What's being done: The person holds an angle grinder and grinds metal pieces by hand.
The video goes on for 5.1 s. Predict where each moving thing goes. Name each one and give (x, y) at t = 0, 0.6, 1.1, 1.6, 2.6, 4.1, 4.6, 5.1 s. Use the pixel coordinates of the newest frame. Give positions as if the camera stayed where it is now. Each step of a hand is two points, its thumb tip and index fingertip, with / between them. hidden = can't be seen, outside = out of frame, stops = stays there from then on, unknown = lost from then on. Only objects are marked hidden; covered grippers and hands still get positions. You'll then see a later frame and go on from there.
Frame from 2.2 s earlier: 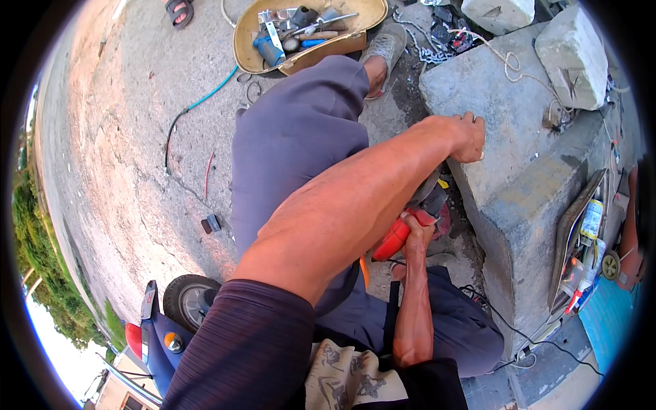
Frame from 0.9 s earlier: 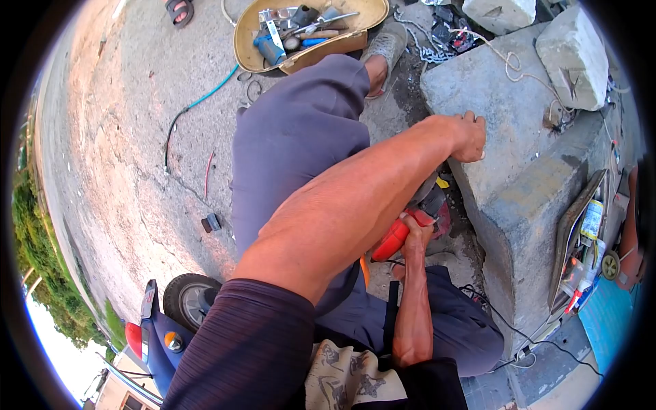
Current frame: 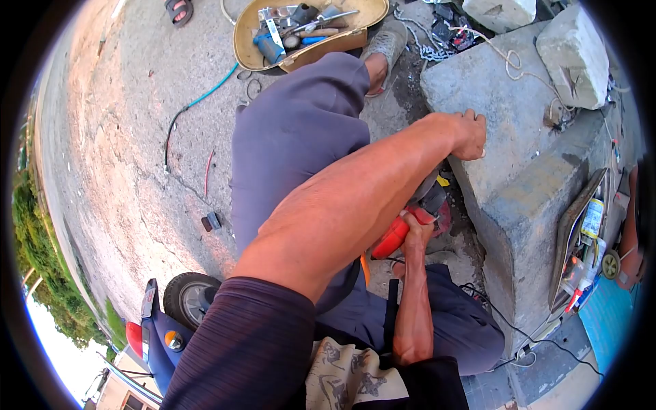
red angle grinder: (414, 216) (414, 214) (408, 226) (427, 247) (424, 248) (413, 238) (412, 238) (423, 230)
long dark metal shaft part: hidden hidden hidden (426, 170) (419, 156) (429, 167) (429, 182) (430, 169)
left hand: (483, 156)/(474, 123) (483, 156)/(474, 123) (483, 153)/(472, 124) (477, 153)/(470, 120) (455, 136)/(463, 130) (473, 150)/(462, 122) (473, 164)/(469, 138) (479, 141)/(465, 116)
right hand: (405, 212)/(407, 208) (407, 210)/(410, 205) (400, 226)/(402, 224) (415, 249)/(417, 244) (411, 248)/(415, 242) (399, 244)/(417, 233) (397, 244)/(411, 235) (407, 234)/(414, 227)

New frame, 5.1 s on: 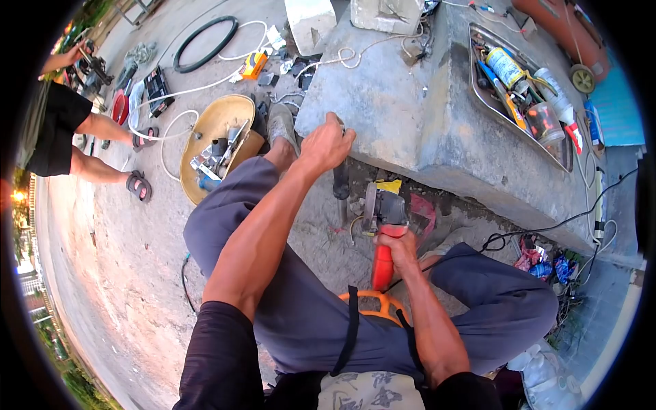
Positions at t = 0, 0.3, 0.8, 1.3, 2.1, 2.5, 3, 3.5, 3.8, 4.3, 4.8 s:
red angle grinder: (388, 228) (388, 234) (385, 231) (380, 228) (381, 229) (380, 229) (381, 233) (384, 232) (386, 231) (389, 231) (380, 239)
long dark metal shaft part: (341, 180) (346, 182) (348, 189) (342, 195) (348, 186) (342, 197) (341, 208) (319, 185) (326, 170) (333, 180) (329, 212)
left hand: (351, 131)/(332, 126) (361, 133)/(342, 128) (361, 144)/(348, 145) (352, 155)/(343, 157) (349, 175)/(346, 170) (338, 179)/(334, 189) (336, 181)/(330, 196) (308, 136)/(307, 160) (341, 158)/(320, 157) (331, 160)/(324, 156) (318, 203)/(318, 206)
right hand: (378, 240)/(381, 232) (379, 243)/(382, 236) (375, 240)/(377, 233) (370, 237)/(371, 230) (370, 237)/(373, 229) (369, 237)/(370, 229) (370, 243)/(371, 234) (372, 241)/(374, 233) (374, 239)/(377, 232) (377, 243)/(379, 234) (368, 249)/(369, 241)

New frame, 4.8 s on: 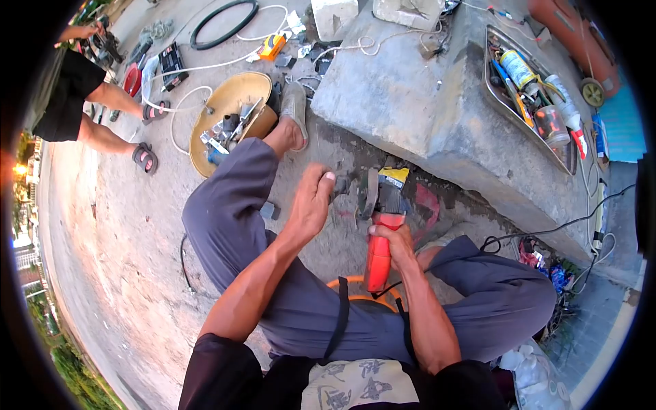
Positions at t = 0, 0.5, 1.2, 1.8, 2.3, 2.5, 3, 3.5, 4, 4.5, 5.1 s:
long dark metal shaft part: (339, 186) (345, 176) (344, 172) (343, 170) stops
left hand: (330, 175)/(329, 179) (337, 167)/(340, 179) (337, 166)/(343, 173) (334, 164)/(342, 170) (333, 161)/(341, 168) stops

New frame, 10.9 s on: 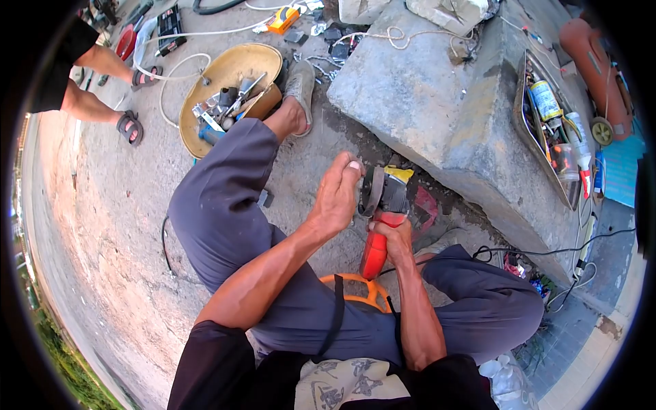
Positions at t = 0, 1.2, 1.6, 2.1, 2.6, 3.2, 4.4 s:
left hand: (353, 166)/(357, 172) (354, 166)/(359, 172) (354, 165)/(359, 171) (355, 163)/(360, 170) (356, 163)/(361, 169) (356, 147)/(364, 159) (362, 145)/(368, 158)

